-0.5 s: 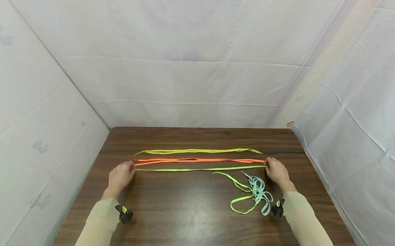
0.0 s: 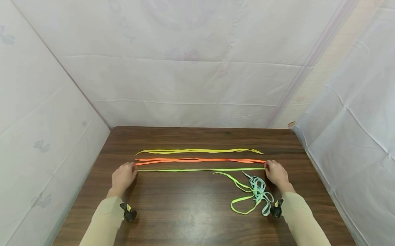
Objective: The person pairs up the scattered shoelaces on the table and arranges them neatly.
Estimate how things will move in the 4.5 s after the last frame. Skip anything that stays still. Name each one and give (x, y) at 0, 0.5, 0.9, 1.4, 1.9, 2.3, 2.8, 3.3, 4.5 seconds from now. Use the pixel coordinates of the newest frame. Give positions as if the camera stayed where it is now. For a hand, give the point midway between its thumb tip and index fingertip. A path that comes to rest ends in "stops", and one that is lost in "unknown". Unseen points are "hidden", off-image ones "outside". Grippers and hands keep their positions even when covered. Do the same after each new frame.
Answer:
left hand: (130, 172) (130, 172) (129, 172) (135, 169) (164, 169) (183, 172) (202, 176) (209, 177) (212, 172)
right hand: (262, 169) (263, 170) (262, 171) (261, 171) (259, 174) (256, 178) (250, 182) (242, 186) (233, 187)

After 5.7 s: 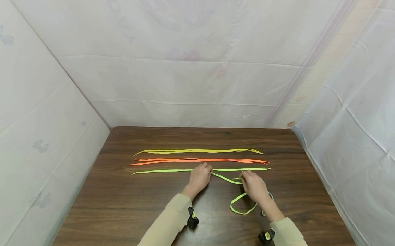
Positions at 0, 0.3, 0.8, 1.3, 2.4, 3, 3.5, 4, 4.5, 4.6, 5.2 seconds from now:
neon green shoelace: (235, 200) (233, 199) (227, 202) (220, 201) (205, 179) (203, 172) (202, 169) stops
left hand: (206, 172) (197, 174) (175, 175) (153, 177) (128, 179) (124, 174) (126, 169) (128, 171) stops
right hand: (237, 179) (245, 176) (254, 172) (263, 170) (271, 171) (270, 170) (266, 166) (265, 168) (265, 170) stops

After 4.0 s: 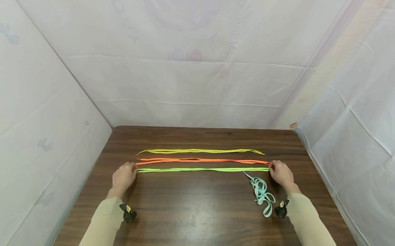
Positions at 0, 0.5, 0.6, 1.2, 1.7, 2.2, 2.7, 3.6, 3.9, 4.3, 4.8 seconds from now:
light blue shoelace: (259, 188) (259, 188) (259, 188) (259, 188) (259, 188) (250, 178) (257, 195) (256, 189) (251, 188) (242, 188) (232, 189)
left hand: (130, 171) (131, 171) (131, 171) (132, 172) (142, 172) (155, 174) (163, 176) (168, 178) stops
right hand: (267, 169) (267, 171) (267, 171) (266, 172) (257, 177) (246, 180) (247, 180) (241, 167) (231, 165) (217, 165) (202, 164)

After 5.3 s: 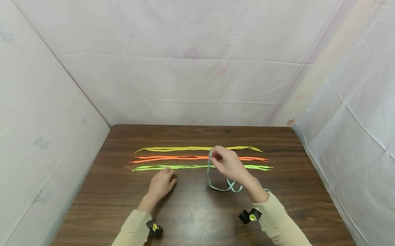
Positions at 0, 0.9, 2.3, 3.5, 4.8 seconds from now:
light blue shoelace: (226, 190) (226, 190) (239, 176) (226, 178) (194, 178)
left hand: (170, 179) (180, 183) (230, 191) (216, 185) (153, 182)
right hand: (206, 160) (235, 159) (250, 166) (254, 167) (260, 170)

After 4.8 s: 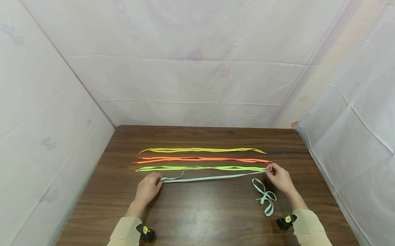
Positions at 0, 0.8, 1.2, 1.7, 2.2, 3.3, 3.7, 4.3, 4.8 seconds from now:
left hand: (157, 182) (142, 182) (135, 182) (130, 176) (129, 175) (130, 178) (132, 177) (153, 175) (171, 177)
right hand: (263, 172) (267, 174) (270, 174) (271, 175) (270, 176) (268, 179) (267, 178) (267, 185) (269, 189)

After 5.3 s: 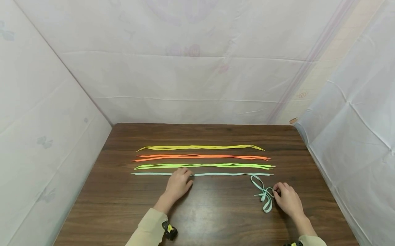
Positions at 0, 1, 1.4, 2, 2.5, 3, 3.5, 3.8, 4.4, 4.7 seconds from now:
light blue shoelace: (265, 193) (266, 196) (266, 196) (266, 196) (266, 196) (258, 197) (254, 191) (250, 193) (241, 188) (238, 184)
left hand: (188, 179) (235, 190) (247, 193) (253, 196) (252, 194) (241, 190) (227, 186) (216, 184) (190, 185) (175, 183)
right hand: (271, 192) (279, 188) (279, 189) (278, 190) (277, 190) (276, 190) (277, 189) stops

